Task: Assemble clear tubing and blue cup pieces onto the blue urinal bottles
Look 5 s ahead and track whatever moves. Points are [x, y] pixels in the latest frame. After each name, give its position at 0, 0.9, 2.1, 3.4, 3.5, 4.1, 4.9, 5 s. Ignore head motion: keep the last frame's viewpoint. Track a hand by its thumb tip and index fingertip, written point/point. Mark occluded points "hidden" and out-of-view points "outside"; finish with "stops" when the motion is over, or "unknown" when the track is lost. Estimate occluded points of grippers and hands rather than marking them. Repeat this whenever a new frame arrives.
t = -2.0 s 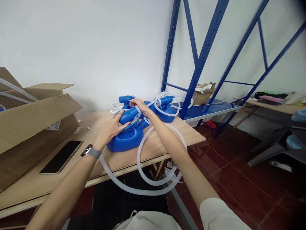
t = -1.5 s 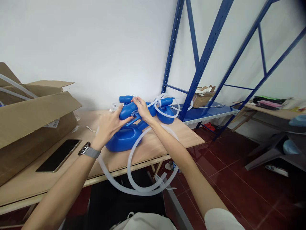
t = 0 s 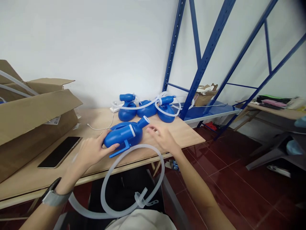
blue cup piece with hook: [118, 136] [108, 138] [96, 136] stops
clear tubing with funnel cap: [131, 149] [122, 148] [121, 152] stops
blue urinal bottle: [135, 135] [135, 135] [130, 137] [133, 123] [133, 123] [135, 125] [132, 129] [134, 130]
white plastic ring: [132, 130] [153, 130] [149, 135] stops
white plastic ring: [146, 119] [146, 119] [146, 119] [117, 118] [117, 118] [109, 132] [126, 122] [134, 121]
left hand: [116, 142]/[110, 132] [106, 143]/[102, 137] [138, 127]/[133, 123] [121, 123]/[112, 124] [121, 124]/[111, 125] [113, 133]/[109, 137] [125, 126]/[124, 126] [131, 126]/[132, 125]
right hand: [148, 127]/[145, 129] [149, 133]/[150, 135] [146, 118]/[142, 123] [115, 123]/[115, 114] [116, 124]/[114, 115] [139, 102]/[147, 98] [145, 120]/[155, 113] [143, 122]/[149, 112]

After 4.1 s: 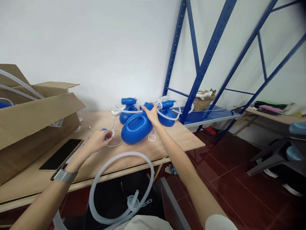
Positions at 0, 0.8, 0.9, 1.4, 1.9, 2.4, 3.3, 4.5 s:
white plastic ring: [111, 134] [128, 125] [137, 124] [150, 120] [151, 122] [149, 122] [149, 122] [152, 118]
left hand: [115, 136]/[111, 139] [127, 129]/[126, 128] [133, 129]/[134, 128] [140, 123]/[139, 115] [136, 124]/[134, 120] [135, 124]/[134, 120] [135, 123]/[134, 119] [107, 135]/[98, 134]
right hand: [141, 105]/[149, 102] [147, 123]/[156, 116] [144, 126]/[151, 115] [150, 122]/[148, 115] [147, 123]/[146, 118] [146, 123]/[145, 116] [142, 123]/[145, 116] [148, 142]/[146, 136]

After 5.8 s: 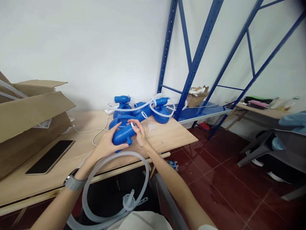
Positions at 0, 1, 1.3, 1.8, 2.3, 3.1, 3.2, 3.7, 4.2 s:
blue cup piece with hook: [123, 135] [129, 136] [130, 137] [129, 135] [132, 131] [138, 126] [133, 129] [124, 130] [132, 130]
white plastic ring: [133, 126] [138, 126] [138, 126] [139, 125] [142, 122] [146, 116] [141, 121] [134, 124] [139, 125]
left hand: [128, 142]/[122, 123] [122, 143]/[119, 147] [123, 145]/[118, 147] [122, 147]/[117, 150] [125, 135]/[125, 137] [121, 136]/[119, 133] [123, 133]/[119, 121] [129, 135]/[125, 123] [133, 136]/[131, 121]
right hand: [132, 126]/[128, 122] [131, 128]/[132, 123] [129, 130]/[132, 124] [132, 127]/[135, 122] [134, 124]/[137, 119] [141, 119]/[143, 114] [133, 122]/[136, 118] [130, 122]/[128, 120] [129, 133]/[130, 120]

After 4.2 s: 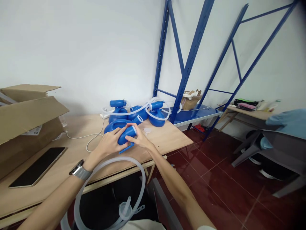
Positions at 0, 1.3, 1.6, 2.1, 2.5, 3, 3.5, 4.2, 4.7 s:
blue cup piece with hook: [127, 135] [124, 137] [123, 136] [123, 137] [122, 137] [121, 134] stops
clear lid with strap: [147, 130] [132, 131] [132, 131] [131, 131] [130, 131] [127, 128] [125, 126] stops
left hand: [128, 140]/[126, 126] [127, 140]/[124, 132] [127, 141]/[124, 131] [127, 142]/[123, 133] [127, 141]/[123, 131] [124, 137]/[119, 129] [123, 137]/[118, 129] stops
right hand: [125, 138]/[126, 125] [131, 136]/[130, 127] [130, 135]/[130, 128] [131, 133]/[129, 127] [128, 137]/[128, 126] [129, 138]/[133, 134] [129, 131]/[134, 131] [128, 133]/[132, 134] [126, 136]/[125, 135]

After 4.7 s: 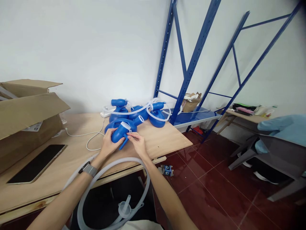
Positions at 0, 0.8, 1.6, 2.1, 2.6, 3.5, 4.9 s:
blue cup piece with hook: [120, 133] [121, 134] [142, 139] [149, 133] [146, 133] [142, 140] [141, 142]
left hand: [123, 137]/[117, 130] [124, 137]/[118, 130] [124, 140]/[124, 132] [102, 148]/[103, 149] unknown
right hand: [127, 136]/[126, 134] [129, 138]/[126, 135] [145, 136]/[148, 135] [153, 138]/[155, 138] [144, 137]/[147, 128] [139, 146]/[141, 133] [138, 148]/[139, 136]

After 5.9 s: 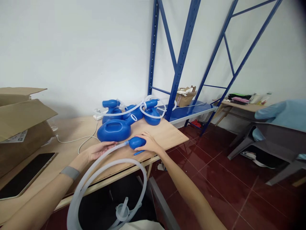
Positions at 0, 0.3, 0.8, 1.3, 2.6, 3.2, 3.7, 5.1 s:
left hand: [115, 144]/[117, 143] [119, 144]/[120, 151] [122, 146]/[122, 151] [117, 149]/[117, 150] unknown

